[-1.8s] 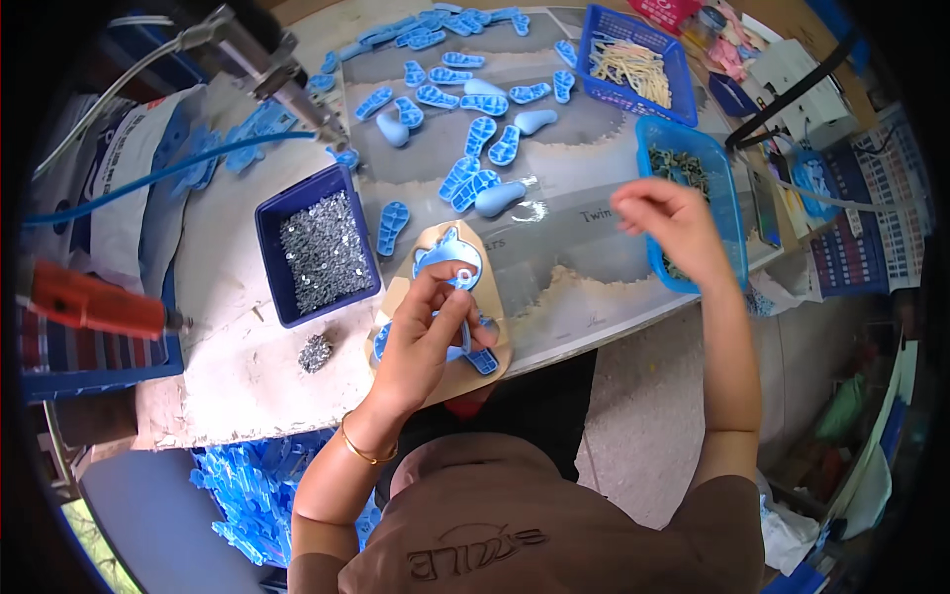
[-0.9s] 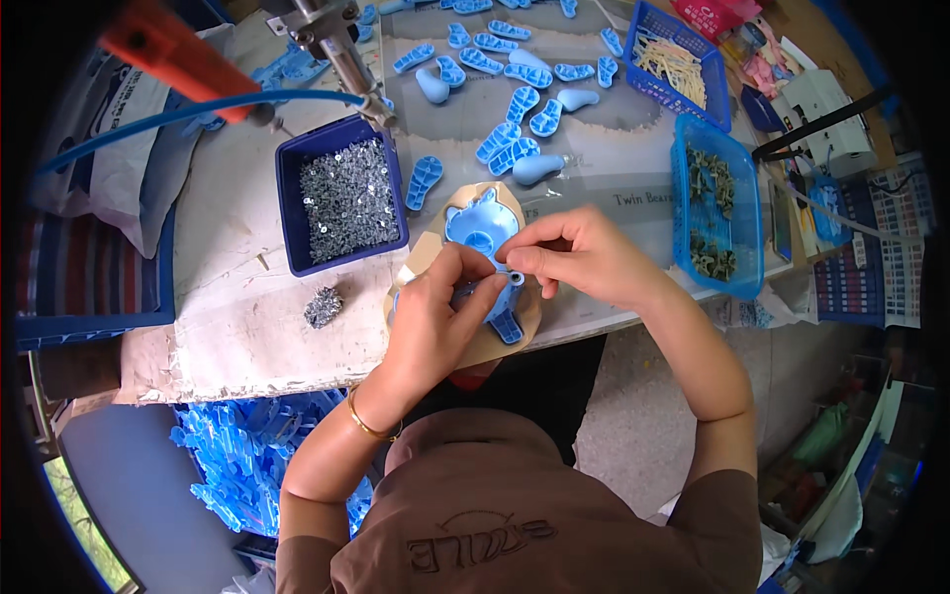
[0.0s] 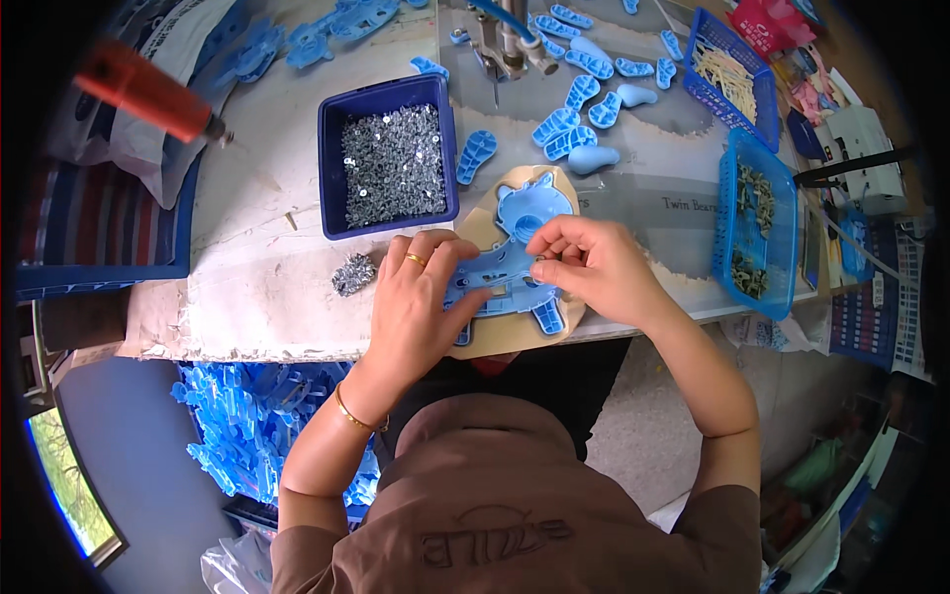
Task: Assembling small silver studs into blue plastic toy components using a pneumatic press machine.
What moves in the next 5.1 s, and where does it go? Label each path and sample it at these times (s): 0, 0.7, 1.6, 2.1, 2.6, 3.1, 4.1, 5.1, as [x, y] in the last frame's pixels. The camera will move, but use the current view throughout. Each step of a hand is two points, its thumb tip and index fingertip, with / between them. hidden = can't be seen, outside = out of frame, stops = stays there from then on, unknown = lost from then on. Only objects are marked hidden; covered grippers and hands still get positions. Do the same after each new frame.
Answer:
orange electric screwdriver: [145, 92] [145, 92] [145, 92] [145, 92] [145, 92] [145, 92] [400, 56] [448, 73]
thin plastic lever with ring end: [497, 276] [500, 275] [507, 274] [507, 272] [507, 275] [498, 277] [469, 285] [469, 285]
left hand: [479, 295]/[470, 254] [473, 294]/[466, 264] [476, 291]/[464, 285] [472, 292]/[465, 281] [474, 291]/[465, 282] [482, 283]/[474, 275] [405, 179]/[403, 178] [466, 257]/[447, 239]
right hand: [538, 270]/[535, 253] [535, 273]/[534, 258] [544, 281]/[540, 263] [542, 279]/[540, 257] [543, 278]/[547, 259] [404, 240]/[404, 187] [319, 106]/[318, 52] [351, 164]/[346, 118]

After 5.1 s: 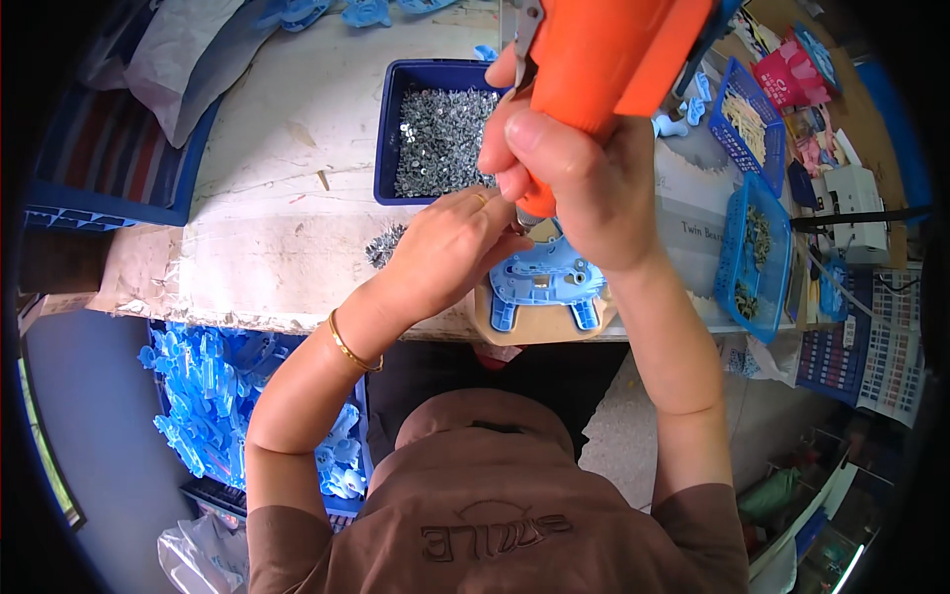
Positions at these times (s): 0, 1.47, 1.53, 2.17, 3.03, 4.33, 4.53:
orange electric screwdriver: [594, 74] [578, 108] [583, 117] [572, 136] [583, 144] outside outside
left hand: [516, 246]/[503, 225] [514, 283]/[508, 235] [514, 289]/[510, 227] [512, 306]/[497, 239] [518, 309]/[502, 223] [540, 307]/[558, 287] [542, 306]/[554, 289]
right hand: [518, 122]/[490, 77] [525, 172]/[492, 123] [524, 184]/[495, 135] [508, 207]/[492, 159] [509, 203]/[502, 159] [775, 110]/[742, 25] [762, 115]/[739, 27]

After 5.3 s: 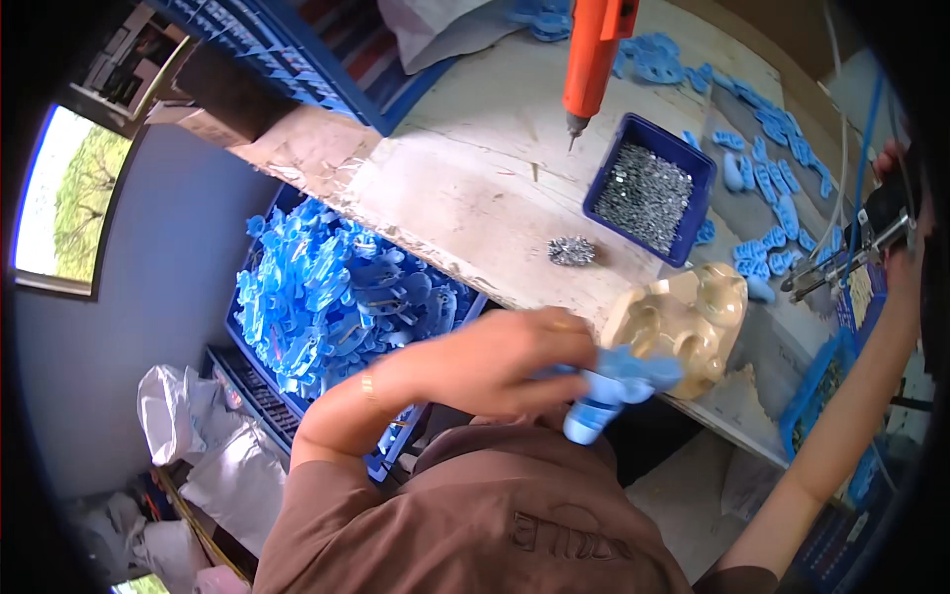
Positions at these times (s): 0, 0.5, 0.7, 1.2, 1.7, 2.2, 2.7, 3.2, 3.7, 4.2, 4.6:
blue animal-shaped toy shell: [616, 380] [302, 257] hidden hidden hidden hidden hidden hidden hidden hidden hidden
blue animal-shaped toy shell: hidden hidden hidden hidden hidden hidden [616, 49] [616, 49] [616, 49] [616, 49] [619, 74]
black pneumatic driver with blue hose: [888, 208] [793, 47] stops
blue plastic toy leg: hidden hidden hidden [789, 213] [802, 216] [702, 237] [673, 271] [640, 308] [647, 327] [646, 345] [646, 345]
blue plastic toy leg: hidden hidden hidden hidden hidden hidden hidden [803, 144] [702, 348] [690, 385] [690, 385]
left hand: [574, 386]/[579, 369] [268, 268]/[270, 265] [282, 267]/[278, 272] [315, 263]/[300, 248] [600, 326]/[619, 309] [685, 245]/[685, 226] [604, 285]/[598, 256] [595, 317]/[610, 304] [605, 366]/[636, 336] [586, 96]/[592, 81] [582, 96]/[580, 80]

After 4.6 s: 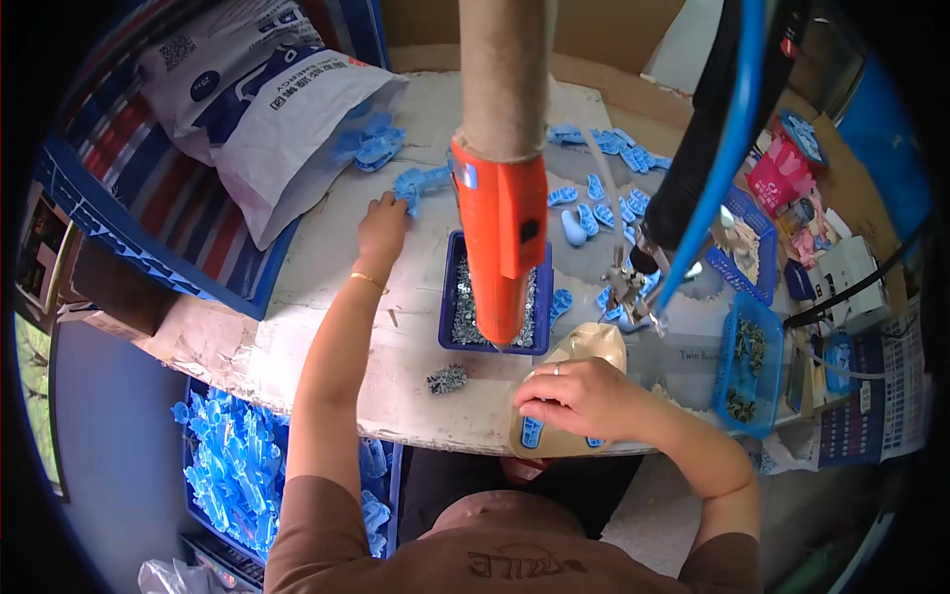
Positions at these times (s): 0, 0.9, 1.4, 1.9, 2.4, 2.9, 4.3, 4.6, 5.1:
blue animal-shaped toy shell: [420, 184] [565, 390] [568, 392] [578, 390] stops
thin plastic lever with ring end: hidden hidden hidden hidden hidden hidden [573, 381] [582, 389] [590, 395]
left hand: [396, 221]/[389, 206] [522, 436]/[515, 366] [520, 438]/[538, 380] [516, 439]/[533, 405] [527, 433]/[542, 412] [537, 431]/[552, 412] [568, 363]/[584, 371] [578, 384]/[590, 389] [586, 393]/[587, 391]
right hand: [519, 417]/[514, 408] [585, 432]/[562, 417] [573, 434]/[555, 419] [733, 261]/[730, 258] [710, 247]/[702, 242] [703, 231]/[702, 228] [736, 374]/[739, 368] [730, 381]/[735, 373] [688, 355]/[687, 346]

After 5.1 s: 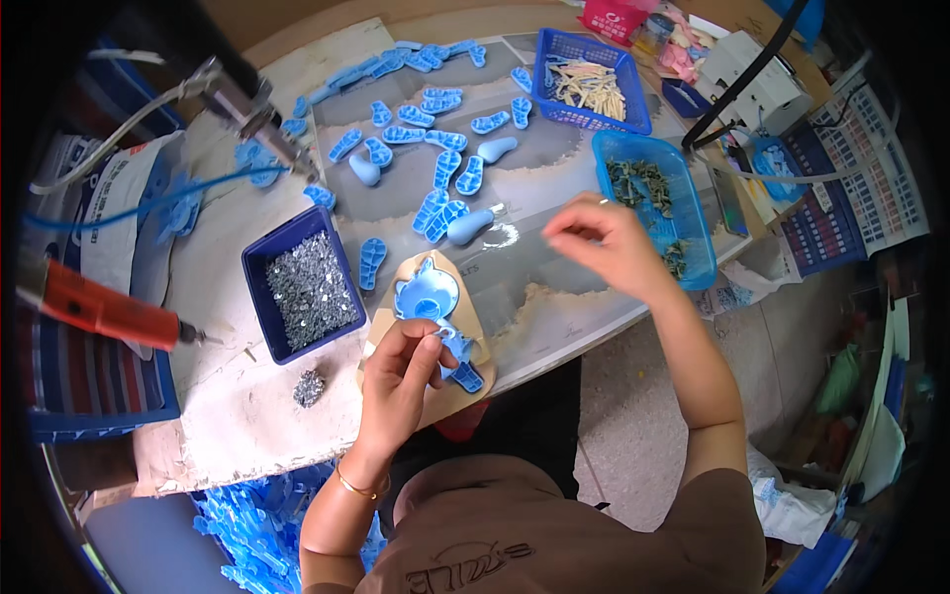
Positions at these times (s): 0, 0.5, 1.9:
thin plastic lever with ring end: [442, 337] [455, 335] [418, 354]
left hand: [434, 338]/[440, 333] [450, 338]/[443, 336] [406, 380]/[382, 338]
right hand: [563, 238]/[556, 228] [475, 322]/[462, 316] [450, 344]/[449, 325]

